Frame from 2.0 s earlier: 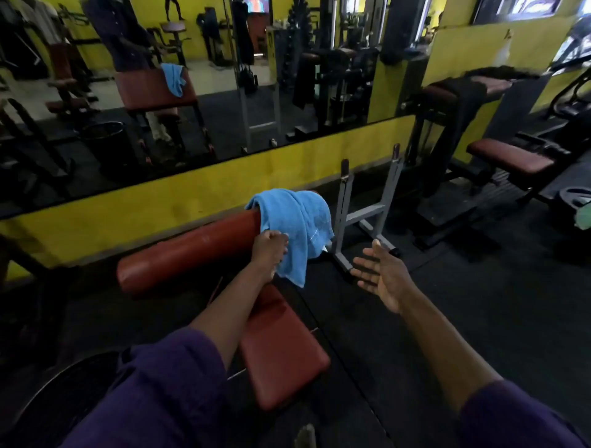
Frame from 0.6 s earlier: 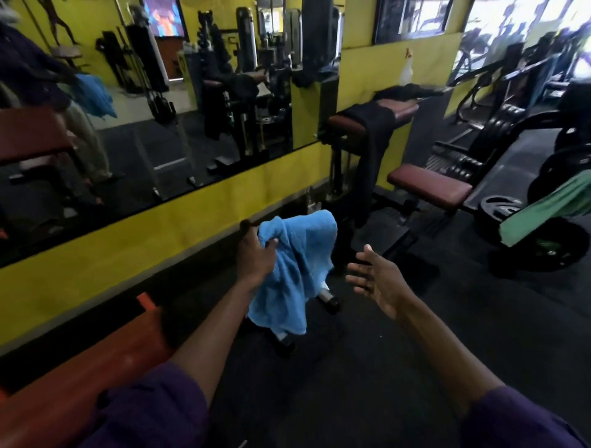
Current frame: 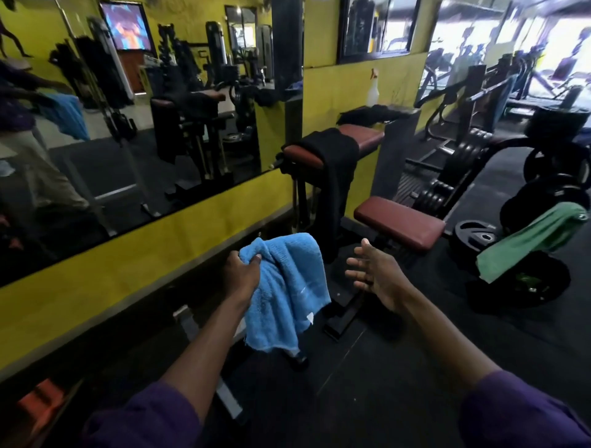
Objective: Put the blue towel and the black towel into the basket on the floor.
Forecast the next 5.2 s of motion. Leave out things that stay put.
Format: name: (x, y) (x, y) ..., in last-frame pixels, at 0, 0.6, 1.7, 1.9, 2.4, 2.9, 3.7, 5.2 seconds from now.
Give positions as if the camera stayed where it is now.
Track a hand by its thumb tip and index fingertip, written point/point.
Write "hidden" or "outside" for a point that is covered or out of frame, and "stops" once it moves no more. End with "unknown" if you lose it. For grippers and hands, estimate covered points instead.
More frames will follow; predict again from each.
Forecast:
blue towel: (284, 288) (286, 209) (296, 175) (294, 174) (274, 211) (265, 291) hidden hidden
black towel: (335, 176) (335, 176) (328, 157) (330, 161) (323, 199) (301, 288) outside hidden
left hand: (257, 254)/(248, 256) (275, 187)/(268, 191) (280, 167)/(275, 174) (274, 165)/(270, 172) (247, 199)/(242, 205) (218, 294)/(212, 305) unknown
right hand: (363, 240)/(351, 251) (336, 167)/(333, 179) (336, 154)/(335, 154) (346, 151)/(345, 151) (341, 192)/(329, 191) (309, 254)/(302, 243) outside unknown

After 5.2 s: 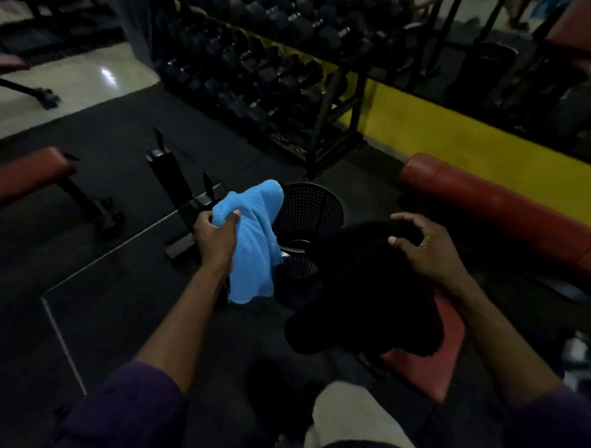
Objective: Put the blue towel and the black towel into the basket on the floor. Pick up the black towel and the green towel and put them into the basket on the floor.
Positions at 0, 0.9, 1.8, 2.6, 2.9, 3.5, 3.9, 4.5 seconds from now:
blue towel: (253, 238) (272, 153) (256, 164) (256, 164) (256, 164) (256, 164) hidden hidden
black towel: (368, 291) (311, 199) (302, 149) (288, 199) (284, 206) (284, 206) hidden hidden
left hand: (234, 209)/(224, 213) (272, 139)/(267, 143) (253, 134)/(255, 142) (260, 146)/(261, 149) (268, 148)/(268, 153) (319, 180)/(318, 198) (432, 238)/(427, 265) outside
right hand: (390, 240)/(389, 219) (327, 156)/(334, 145) (309, 110)/(316, 104) (296, 173)/(306, 174) (303, 174)/(307, 178) (354, 206)/(353, 213) (482, 339)/(478, 351) outside

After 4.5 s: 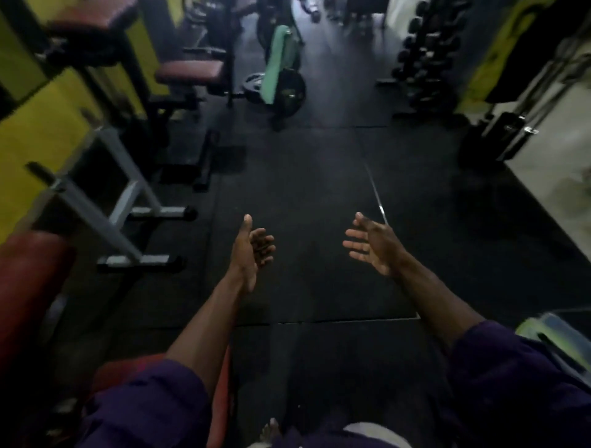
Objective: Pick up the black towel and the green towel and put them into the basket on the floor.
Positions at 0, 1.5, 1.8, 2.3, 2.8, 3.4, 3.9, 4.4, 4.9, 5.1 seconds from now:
long black towel: (528, 51) (528, 51) (528, 51) (528, 51) (528, 51) (584, 19) (579, 23) (575, 21) (506, 75) (481, 81)
left hand: (254, 214)/(273, 231) (478, 50)/(480, 71) (491, 33)/(492, 52) (508, 4)/(506, 23) outside outside outside outside outside/(497, 2) outside/(480, 2)
right hand: (358, 214)/(355, 223) (544, 68)/(530, 85) (552, 45)/(539, 60) (563, 5)/(552, 21) outside outside outside outside outside outside

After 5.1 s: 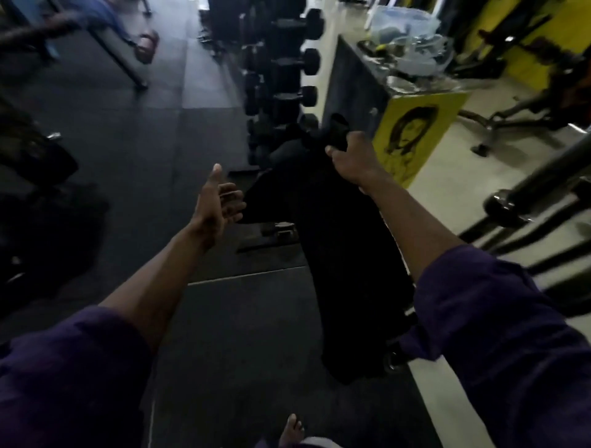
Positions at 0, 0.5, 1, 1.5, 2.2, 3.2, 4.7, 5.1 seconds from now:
long black towel: (342, 240) (196, 234) (22, 285) outside (50, 202) (13, 228) outside hidden
left hand: (219, 166)/(241, 189) outside/(22, 226) outside outside outside outside unknown
right hand: (327, 147)/(337, 149) (105, 175)/(131, 170) outside outside outside outside unknown

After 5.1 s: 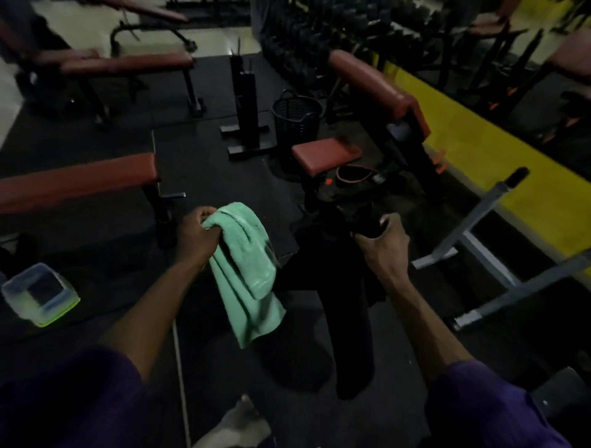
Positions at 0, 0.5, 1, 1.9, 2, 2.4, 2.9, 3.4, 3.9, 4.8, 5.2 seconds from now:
long black towel: (340, 282) (291, 164) (273, 107) (272, 50) (274, 49) (275, 35) (273, 14) (283, 3) (275, 31) (286, 61) (282, 75)
green towel: (246, 270) (233, 176) (235, 132) (266, 68) (271, 67) (289, 71) (284, 94) stops
left hand: (218, 222)/(219, 208) (217, 120)/(220, 107) (229, 66)/(229, 70) (260, 20)/(262, 19) (265, 19)/(267, 18) (282, 22)/(285, 22) (279, 33)/(282, 32) (277, 34)/(280, 34) (279, 42)/(281, 41) (281, 64)/(283, 64) (271, 78)/(274, 76)
right hand: (351, 228)/(374, 220) (304, 129)/(316, 125) (283, 71)/(290, 70) (299, 49)/(304, 46) (300, 50)/(305, 47) (302, 46)/(306, 43) (302, 16)/(307, 17) outside (299, 37)/(307, 40) (292, 77)/(297, 81) (278, 90)/(283, 94)

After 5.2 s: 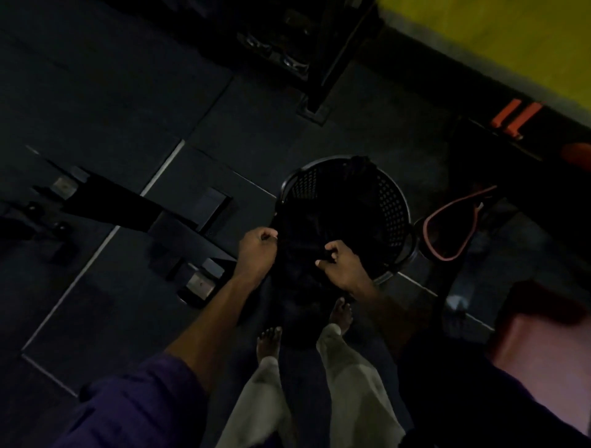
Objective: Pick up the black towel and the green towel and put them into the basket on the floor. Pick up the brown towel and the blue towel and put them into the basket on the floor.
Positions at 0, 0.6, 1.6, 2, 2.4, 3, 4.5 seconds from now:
long black towel: (319, 240) (323, 233) (335, 230) (331, 235) (334, 236) (350, 267) hidden
left hand: (270, 241)/(279, 237) (274, 256)/(280, 254) (297, 241)/(300, 238) (299, 264)/(304, 261) (306, 267)/(311, 267) (388, 283)/(398, 290) unknown
right hand: (315, 263)/(324, 251) (305, 265)/(313, 260) (322, 225)/(332, 211) (332, 277)/(352, 263) (336, 268)/(337, 264) (453, 331)/(441, 319) unknown

